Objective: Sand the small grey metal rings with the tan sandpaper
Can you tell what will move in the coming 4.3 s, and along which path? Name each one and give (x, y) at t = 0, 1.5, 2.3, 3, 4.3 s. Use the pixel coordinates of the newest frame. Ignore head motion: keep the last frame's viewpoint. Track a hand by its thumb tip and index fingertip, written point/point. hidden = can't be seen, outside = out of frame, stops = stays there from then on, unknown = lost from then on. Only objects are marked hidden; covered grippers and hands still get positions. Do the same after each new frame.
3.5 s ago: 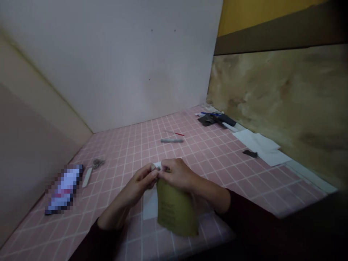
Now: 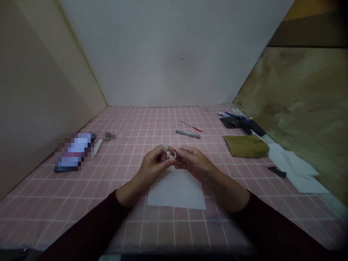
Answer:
small grey metal ring: (172, 154) (170, 157) (172, 161) (172, 161) (191, 138)
left hand: (176, 159)/(174, 154) (182, 186)/(176, 192) (186, 194)/(182, 191) (183, 190)/(181, 196) (173, 164)/(173, 167)
right hand: (175, 150)/(173, 154) (172, 161)/(168, 155) (173, 165)/(169, 158) (173, 166)/(168, 159) (191, 138)/(187, 135)

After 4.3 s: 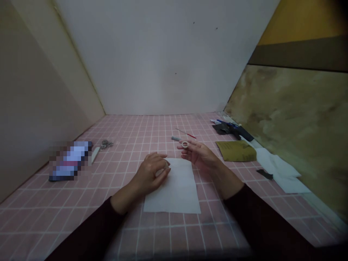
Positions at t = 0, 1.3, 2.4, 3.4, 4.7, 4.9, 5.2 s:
small grey metal ring: (185, 144) (169, 161) (166, 162) (165, 163) (169, 164) (168, 162) (170, 161)
left hand: (168, 169)/(169, 172) (169, 165)/(168, 165) (167, 158)/(163, 165) (169, 162)/(166, 167) (173, 168)/(171, 162) (169, 162)/(169, 163) (166, 159)/(167, 161)
right hand: (185, 144)/(181, 142) (170, 161)/(170, 161) (167, 164)/(167, 163) (168, 162)/(167, 160) (167, 165)/(170, 168) (168, 162)/(170, 168) (171, 158)/(170, 162)

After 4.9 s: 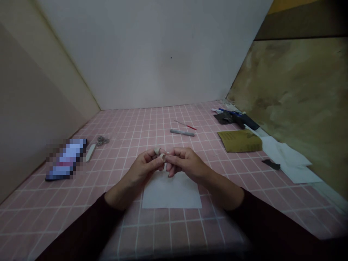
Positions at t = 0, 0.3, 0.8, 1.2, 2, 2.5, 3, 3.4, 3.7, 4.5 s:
tan sandpaper sheet: (240, 141) (240, 141) (240, 141) (240, 141) (240, 141) (240, 141) (240, 141) (240, 141) (240, 141) (267, 138)
left hand: (165, 158)/(166, 158) (163, 153)/(164, 156) (168, 162)/(167, 159) (168, 158)/(165, 157) (166, 155)/(164, 161) (167, 157)/(162, 161) (162, 151)/(161, 155) stops
right hand: (164, 157)/(167, 163) (167, 153)/(167, 156) (163, 159)/(168, 161) (164, 157)/(170, 160) (164, 157)/(165, 159) (162, 157)/(168, 157) (252, 126)/(262, 123) (251, 134)/(253, 129) (243, 134)/(248, 136) (219, 119)/(221, 132)

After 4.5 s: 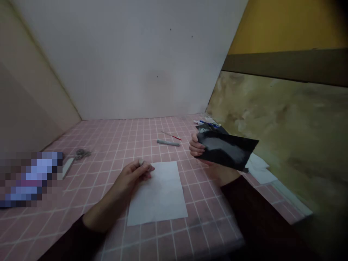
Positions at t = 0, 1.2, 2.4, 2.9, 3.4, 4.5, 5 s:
tan sandpaper sheet: (226, 149) (177, 206) (182, 213) (181, 213) (183, 216) (181, 214) (188, 215)
small grey metal ring: (148, 167) (157, 176) (157, 176) (157, 177) (159, 180) stops
left hand: (150, 163)/(150, 168) (158, 175)/(153, 174) (159, 177)/(157, 178) (157, 175)/(156, 181) (161, 177)/(155, 184) (161, 183)/(158, 183) (159, 182)/(156, 184)
right hand: (198, 132)/(200, 142) (159, 176)/(164, 179) (155, 179)/(164, 183) (156, 179)/(164, 182) (159, 181)/(164, 182) (157, 185)/(160, 184) (156, 186)/(159, 188)

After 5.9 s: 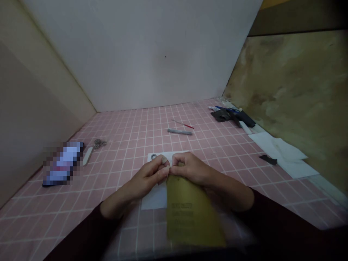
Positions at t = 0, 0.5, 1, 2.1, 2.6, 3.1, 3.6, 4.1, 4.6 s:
tan sandpaper sheet: (192, 210) (189, 208) (193, 213) (184, 209) (192, 204) (181, 210) (201, 195) (200, 195) (196, 198)
left hand: (170, 168)/(166, 174) (169, 167)/(167, 173) (169, 167)/(165, 174) (170, 169)/(162, 177) (168, 169)/(162, 176) (169, 162)/(163, 175) (168, 167)/(170, 167) (168, 168)/(167, 166) (170, 171)/(168, 171)
right hand: (167, 172)/(176, 172) (167, 170)/(177, 170) (166, 171)/(175, 173) (162, 175)/(177, 175) (163, 173)/(175, 176) (164, 171)/(171, 170) (164, 164)/(167, 177) (165, 168)/(169, 176) (165, 175)/(173, 180)

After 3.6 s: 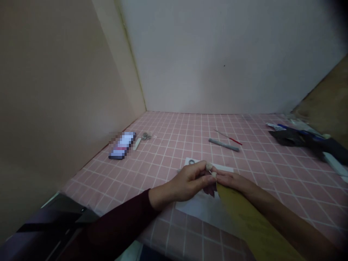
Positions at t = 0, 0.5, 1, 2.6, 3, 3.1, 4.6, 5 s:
tan sandpaper sheet: (258, 226) (256, 226) (250, 227) (238, 223) (238, 224) (228, 226) (230, 225) (238, 223)
small grey metal ring: (214, 175) (214, 175) (216, 180) (214, 180) (214, 180) (212, 183) (214, 180) (215, 180)
left hand: (220, 178)/(217, 179) (221, 180)/(215, 177) (220, 184)/(215, 182) (217, 184)/(209, 184) (216, 183)/(208, 183) (216, 183)/(206, 187) (216, 183)/(208, 184) (217, 181)/(209, 183)
right hand: (211, 174)/(210, 187) (212, 178)/(212, 187) (211, 185)/(216, 193) (209, 181)/(216, 193) (209, 181)/(213, 192) (207, 185)/(220, 193) (208, 181)/(219, 193) (209, 180)/(220, 194)

